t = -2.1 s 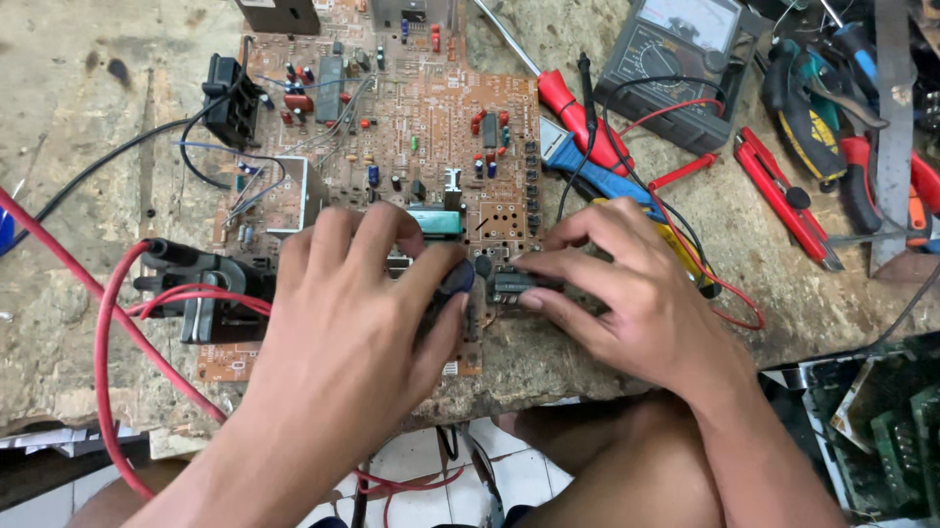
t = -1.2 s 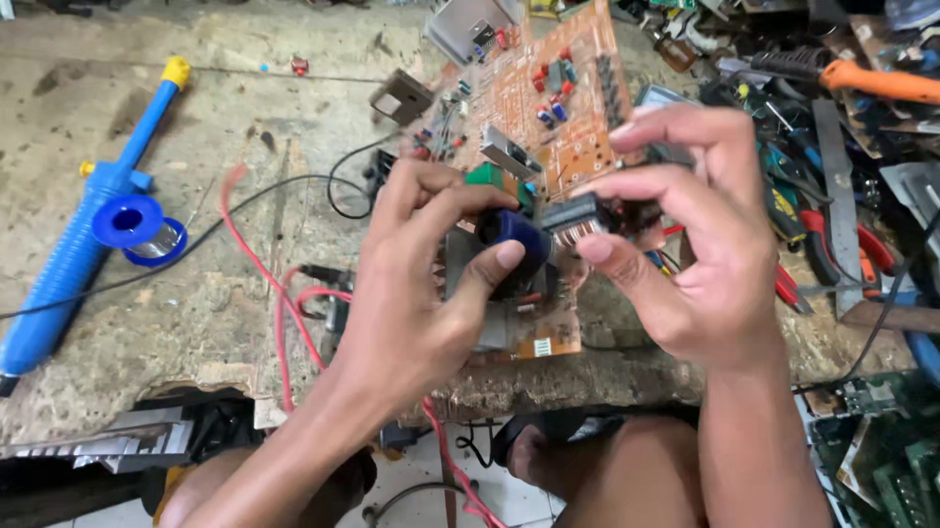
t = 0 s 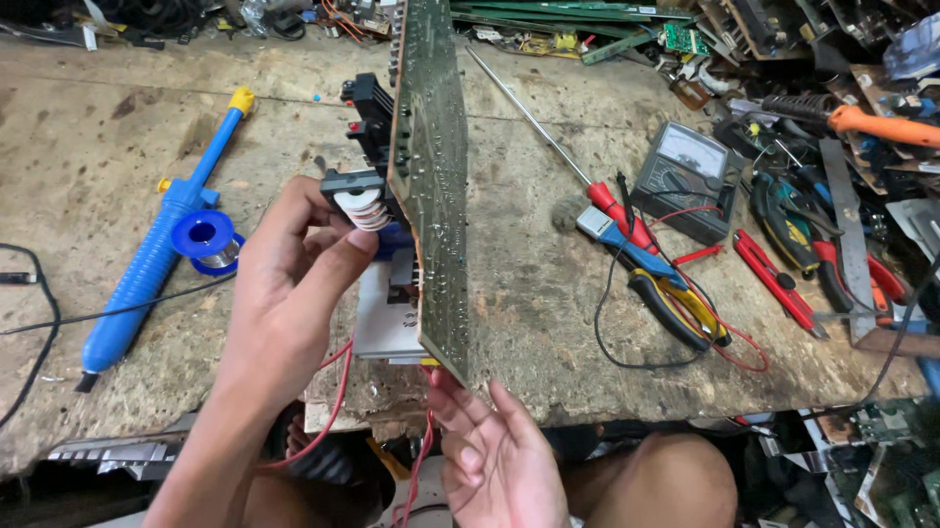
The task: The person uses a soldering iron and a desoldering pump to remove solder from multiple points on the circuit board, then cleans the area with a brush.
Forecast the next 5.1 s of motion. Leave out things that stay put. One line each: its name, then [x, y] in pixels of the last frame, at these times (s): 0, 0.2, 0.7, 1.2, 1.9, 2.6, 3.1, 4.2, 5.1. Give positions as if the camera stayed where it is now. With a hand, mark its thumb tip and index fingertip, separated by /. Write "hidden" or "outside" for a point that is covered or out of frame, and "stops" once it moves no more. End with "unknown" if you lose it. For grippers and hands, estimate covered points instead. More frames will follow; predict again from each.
large circuit board: [426, 191] [429, 191] [404, 233] [446, 190] [436, 187] [407, 211] [414, 201] [427, 211] [427, 211]
left hand: [367, 235]/[353, 238] [362, 238]/[347, 243] [192, 259]/[217, 274] [372, 322]/[357, 285] [402, 230]/[323, 237] [439, 265]/[400, 231] [460, 265]/[425, 227] [595, 331]/[586, 254] [597, 309]/[587, 254]
right hand: [492, 385]/[434, 379] [478, 375]/[469, 381] [551, 291]/[556, 311] [592, 194]/[599, 208] [583, 252]/[611, 198] [656, 189]/[656, 168] [532, 186]/[532, 167] [774, 316]/[763, 305] [848, 325]/[840, 311]

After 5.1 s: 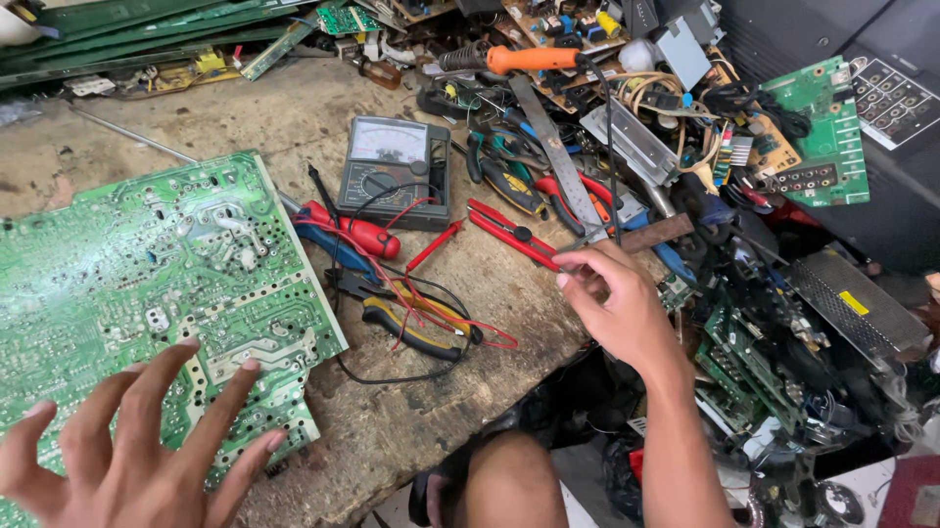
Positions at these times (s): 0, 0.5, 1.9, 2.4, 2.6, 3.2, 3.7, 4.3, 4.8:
teal and black handled pliers: [513, 155] [513, 155] [484, 146] [531, 127] [528, 137] [570, 188] [561, 193] [368, 383] [317, 378]
left hand: [280, 418]/[240, 359] [280, 427]/[242, 358] [263, 446]/[219, 382] [243, 451]/[199, 378] [248, 447]/[200, 376] [241, 447]/[184, 383] [242, 451]/[185, 403] [216, 442]/[177, 379] [209, 443]/[162, 389]
right hand: [563, 278]/[554, 265] [498, 184]/[514, 161] [510, 146]/[509, 157] [552, 143]/[559, 162] [546, 159]/[552, 173] [578, 218]/[601, 202] [574, 214]/[597, 222] [393, 432]/[413, 412] [346, 428]/[354, 414]

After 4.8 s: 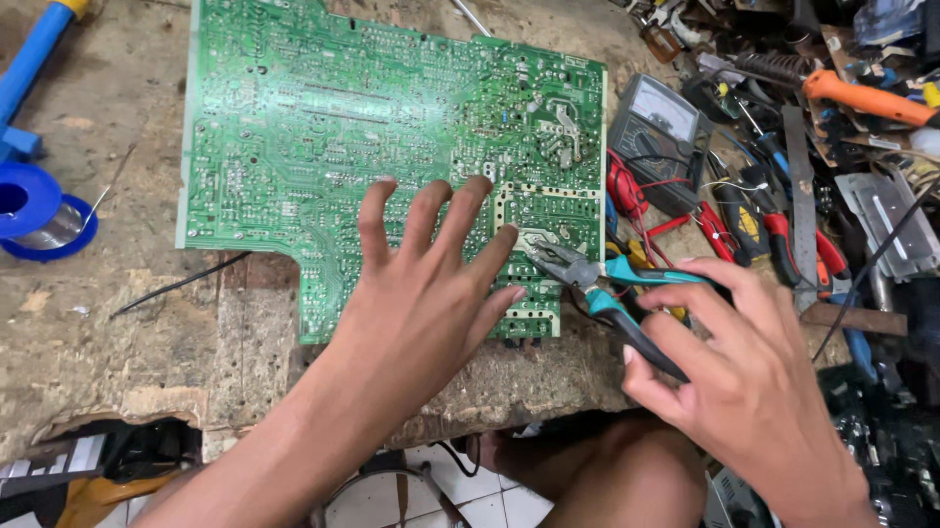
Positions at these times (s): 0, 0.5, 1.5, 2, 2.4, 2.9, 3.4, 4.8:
teal and black handled pliers: [614, 289] [605, 285] [553, 269] [573, 256] [649, 247] [610, 288] [607, 285] [615, 270]
left hand: [518, 297]/[499, 233] [507, 306]/[485, 233] [486, 304]/[456, 213] [469, 294]/[445, 213] [440, 286]/[413, 207] [442, 259]/[424, 189] [453, 257]/[437, 186] [455, 265]/[438, 196]
right hand: [633, 343]/[655, 336] [639, 339]/[650, 332] [568, 306]/[606, 272] [577, 267]/[646, 280] [692, 279]/[713, 295] [616, 327]/[643, 328] [606, 315]/[642, 328] [620, 303]/[653, 311]

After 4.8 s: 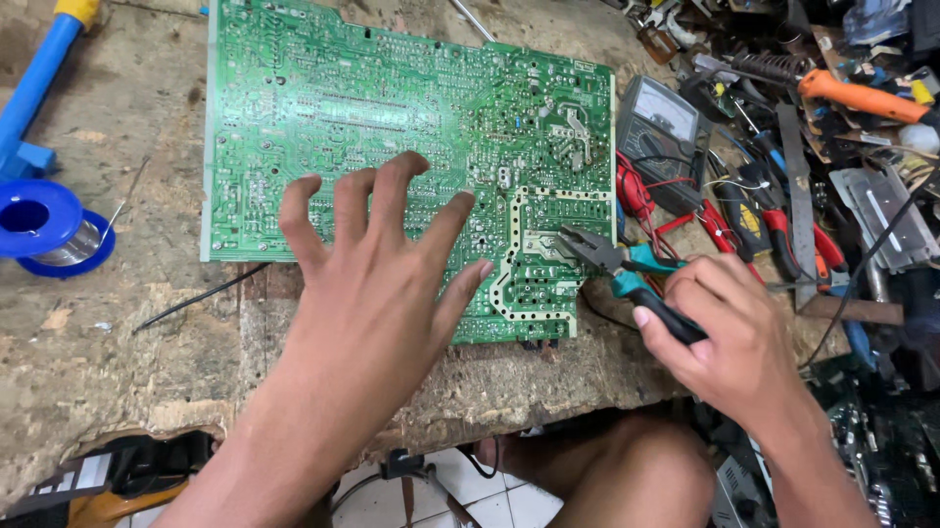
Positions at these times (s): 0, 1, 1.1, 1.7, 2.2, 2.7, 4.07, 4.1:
teal and black handled pliers: [634, 273] [634, 270] [635, 269] [641, 267] [641, 271] [623, 282] [619, 238] [614, 236]
left hand: [482, 274]/[462, 205] [484, 276]/[464, 204] [484, 274]/[463, 202] [491, 284]/[467, 215] [483, 283]/[459, 212] [490, 281]/[464, 211] [481, 294]/[451, 218] [482, 293]/[451, 218]
right hand: [641, 305]/[673, 312] [642, 294]/[681, 310] [643, 295]/[681, 311] [658, 289]/[719, 295] [648, 306]/[685, 308] [627, 311]/[667, 343] [646, 277]/[672, 266] [645, 284]/[666, 264]

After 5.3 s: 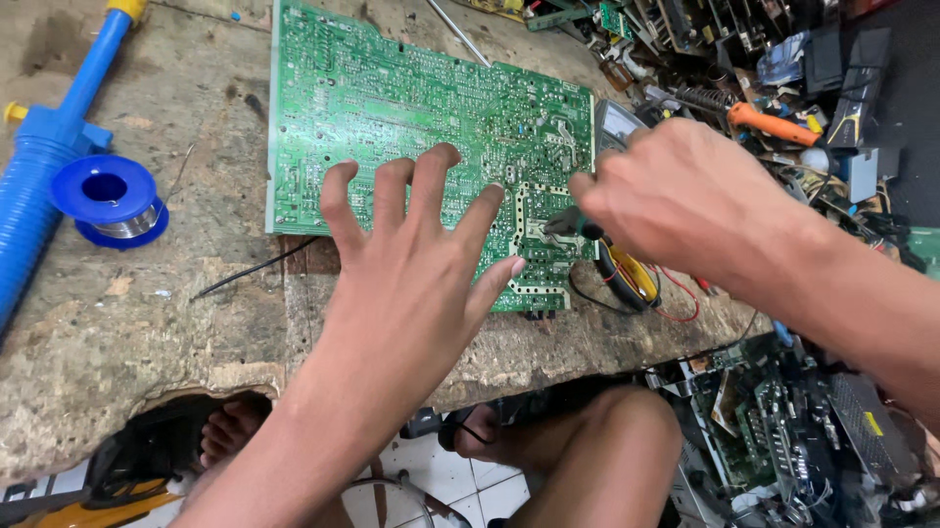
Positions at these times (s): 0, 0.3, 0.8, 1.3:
teal and black handled pliers: [586, 224] [604, 208] [632, 212] [630, 221]
right hand: [608, 187]/[623, 202] [636, 217]/[639, 190] [640, 221]/[668, 227] [637, 233]/[649, 243]

